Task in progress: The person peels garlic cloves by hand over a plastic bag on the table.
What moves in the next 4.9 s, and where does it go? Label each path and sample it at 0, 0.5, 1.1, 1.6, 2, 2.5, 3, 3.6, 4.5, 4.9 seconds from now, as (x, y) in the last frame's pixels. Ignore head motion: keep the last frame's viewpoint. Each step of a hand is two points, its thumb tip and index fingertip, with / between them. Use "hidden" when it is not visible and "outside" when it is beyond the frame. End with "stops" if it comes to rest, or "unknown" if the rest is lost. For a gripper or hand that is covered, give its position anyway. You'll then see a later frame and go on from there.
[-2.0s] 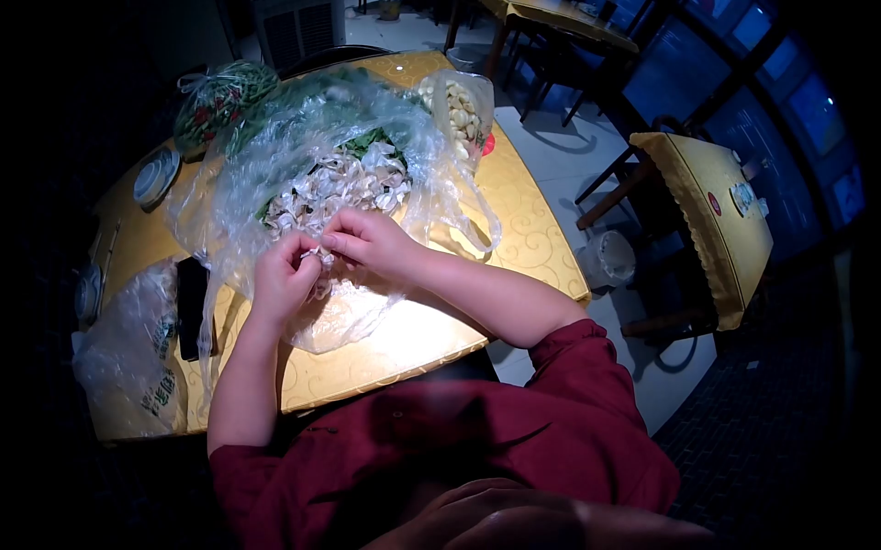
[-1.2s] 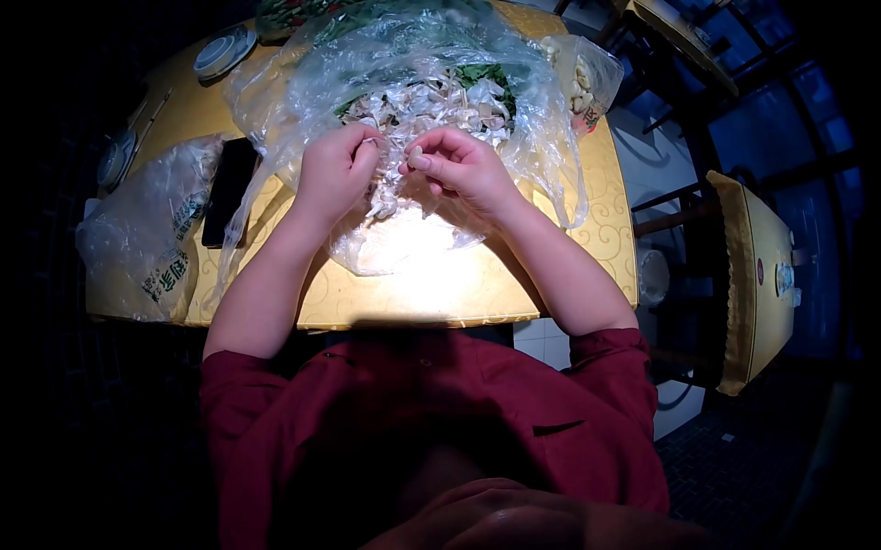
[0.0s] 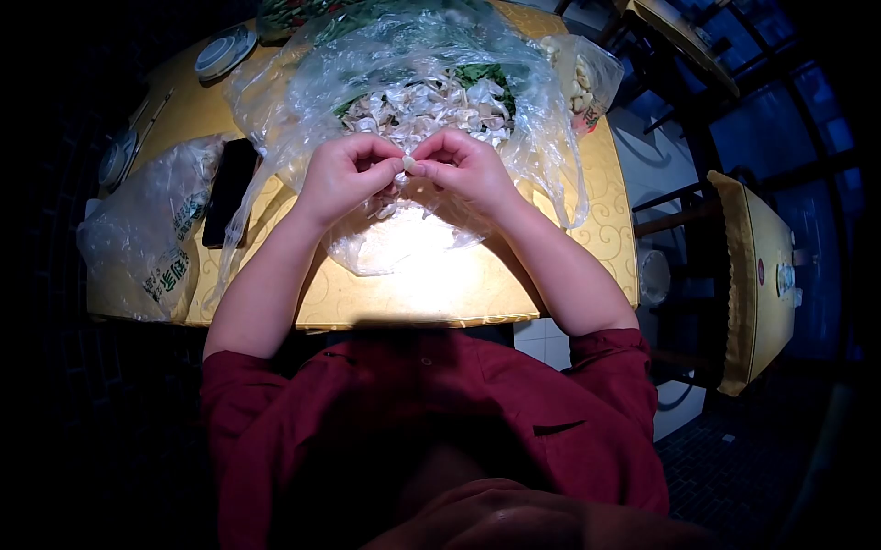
garlic clove: (407, 162) (408, 165) (408, 161) (405, 168) (423, 145) (411, 156) (410, 163) stops
left hand: (398, 163)/(401, 161) (397, 163)/(401, 161) (399, 161)/(401, 162) (395, 164)/(393, 166) (376, 147)/(382, 145) (401, 160)/(404, 154) (399, 163)/(400, 158) (391, 163)/(388, 159) (396, 158)/(396, 155) (395, 158)/(397, 156)
right hand: (413, 167)/(416, 158) (416, 169)/(419, 163) (415, 169)/(419, 162) (417, 171)/(417, 160) (433, 145)/(430, 139) (422, 153)/(419, 151) (421, 157)/(419, 156) (408, 171)/(410, 161) (414, 168)/(410, 164) (415, 167)/(411, 162)

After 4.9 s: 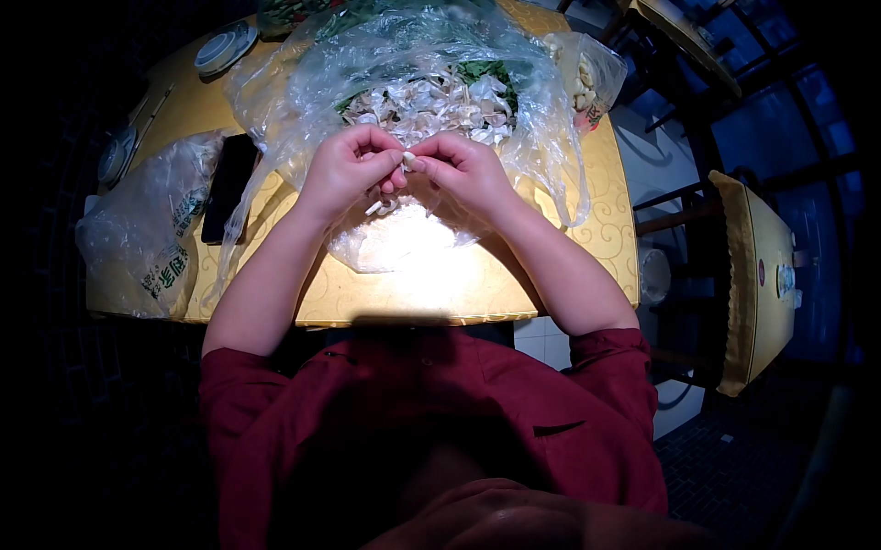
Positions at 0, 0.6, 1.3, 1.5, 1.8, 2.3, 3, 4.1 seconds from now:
garlic clove: (409, 159) (436, 127) hidden hidden hidden hidden hidden hidden
small plastic bag of peeled garlic: (586, 77) (579, 74) (573, 71) (578, 75) (579, 70) (604, 40) (605, 64) (605, 64)
left hand: (397, 154)/(398, 152) (378, 142)/(376, 141) (381, 157)/(381, 152) (384, 157)/(383, 154) (382, 158)/(384, 151) (386, 157)/(386, 151) (384, 194)/(370, 171) (418, 181)/(423, 150)
right hand: (416, 164)/(412, 158) (445, 125)/(437, 124) (569, 61)/(566, 64) (564, 49)/(561, 44) (588, 105)/(571, 85) (648, 40)/(645, 37) (610, 74)/(624, 50) (427, 161)/(419, 178)

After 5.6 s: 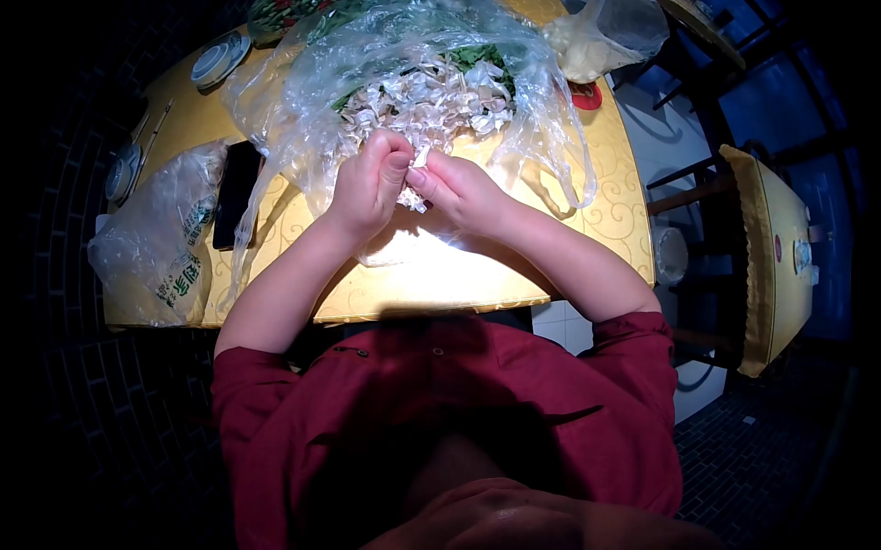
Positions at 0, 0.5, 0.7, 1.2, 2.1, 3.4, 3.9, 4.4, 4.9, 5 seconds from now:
unpeeled garlic bulb piece: (416, 162) (419, 146) (413, 154) (403, 145) hidden hidden hidden hidden hidden hidden
left hand: (408, 154)/(405, 154) (403, 138)/(401, 141) (407, 141)/(400, 141) (397, 129)/(388, 137) (419, 165)/(429, 143) (411, 156)/(413, 145) (389, 132)/(392, 134) (382, 133)/(390, 133) (410, 155)/(412, 156) (411, 156)/(413, 158)
right hand: (409, 179)/(410, 179) (417, 148)/(424, 160) (415, 147)/(424, 154) (416, 155)/(413, 147) (448, 129)/(415, 137) (426, 141)/(404, 118) (418, 146)/(416, 119) (418, 154)/(417, 141) (427, 160)/(430, 146) (426, 162)/(428, 149)

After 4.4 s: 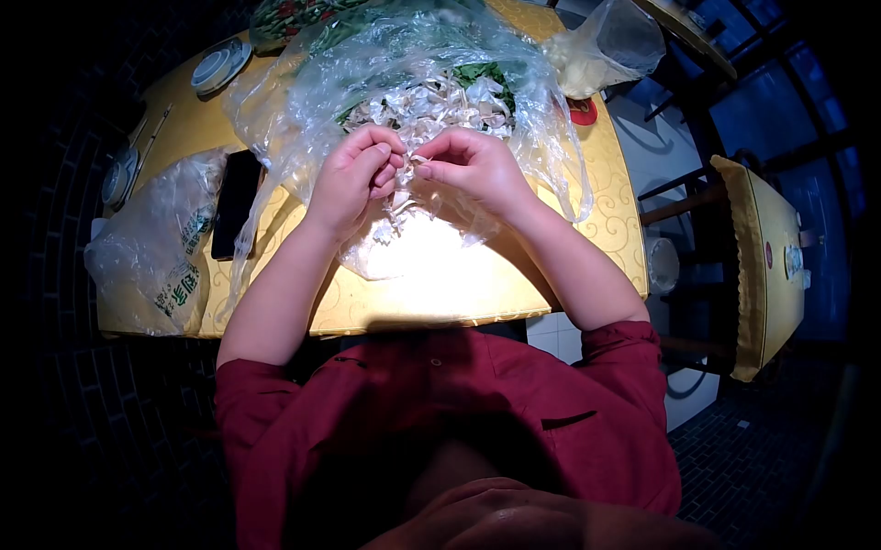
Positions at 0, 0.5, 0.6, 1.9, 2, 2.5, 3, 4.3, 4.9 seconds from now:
left hand: (388, 148)/(395, 148) (414, 170)/(415, 171) (415, 171)/(417, 173) (409, 169)/(408, 163) (410, 168)/(409, 164) (402, 172)/(405, 167) (403, 173)/(406, 169) (411, 169)/(411, 158) (407, 167)/(407, 159)

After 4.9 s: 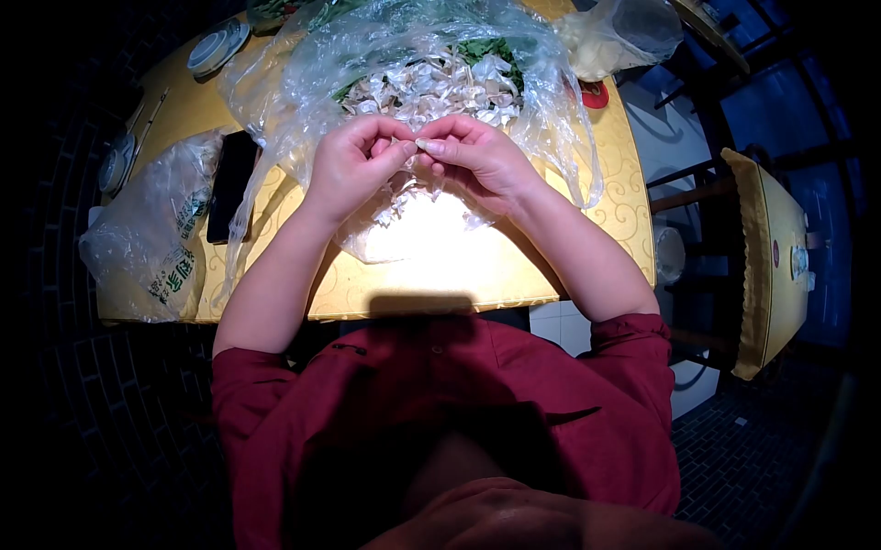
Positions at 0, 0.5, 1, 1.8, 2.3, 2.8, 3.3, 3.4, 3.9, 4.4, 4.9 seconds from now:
garlic clove: (420, 144) (423, 146) (422, 153) (421, 158) (420, 161) (425, 164) (422, 154) (417, 160) (422, 154) (426, 157) hidden
left hand: (407, 146)/(408, 138) (410, 157)/(410, 146) (410, 160)/(410, 154) (390, 135)/(389, 134) (419, 157)/(417, 176) (420, 164)/(418, 178) (407, 154)/(411, 166) (406, 158)/(409, 165) (414, 153)/(418, 164) (418, 164)/(416, 167) (409, 153)/(409, 153)
right hand: (434, 142)/(427, 135) (432, 148)/(428, 136) (430, 152)/(427, 143) (430, 143)/(420, 132) (427, 164)/(431, 157) (437, 158)/(436, 158) (437, 154)/(438, 150) (432, 158)/(434, 152) (436, 150)/(436, 146) (442, 143)/(437, 145) (432, 146)/(435, 145)

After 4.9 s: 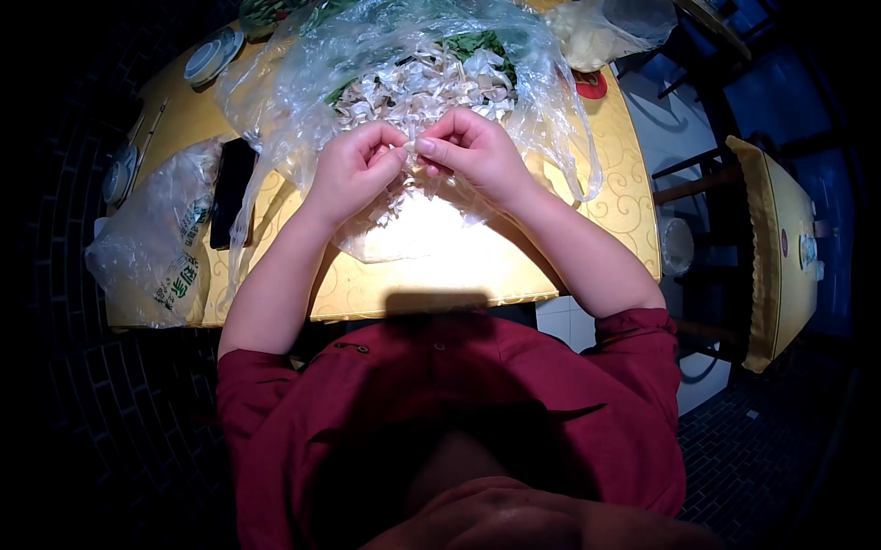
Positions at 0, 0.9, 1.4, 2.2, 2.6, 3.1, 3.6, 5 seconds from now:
garlic clove: (410, 148) (415, 143) (427, 135) (411, 159) (414, 159) (417, 146) (411, 153) (414, 136)
left hand: (401, 153)/(402, 152) (396, 154)/(399, 147) (381, 138)/(381, 132) (398, 155)/(399, 149) (398, 145)/(398, 147) (394, 143)/(395, 134) (404, 154)/(404, 151) (390, 145)/(407, 122)
right hand: (423, 145)/(426, 144) (425, 149)/(417, 132) (425, 149)/(424, 117) (417, 179)/(429, 157) (421, 182)/(428, 158) (424, 154)/(419, 135) (422, 160)/(416, 143) (431, 136)/(424, 136)

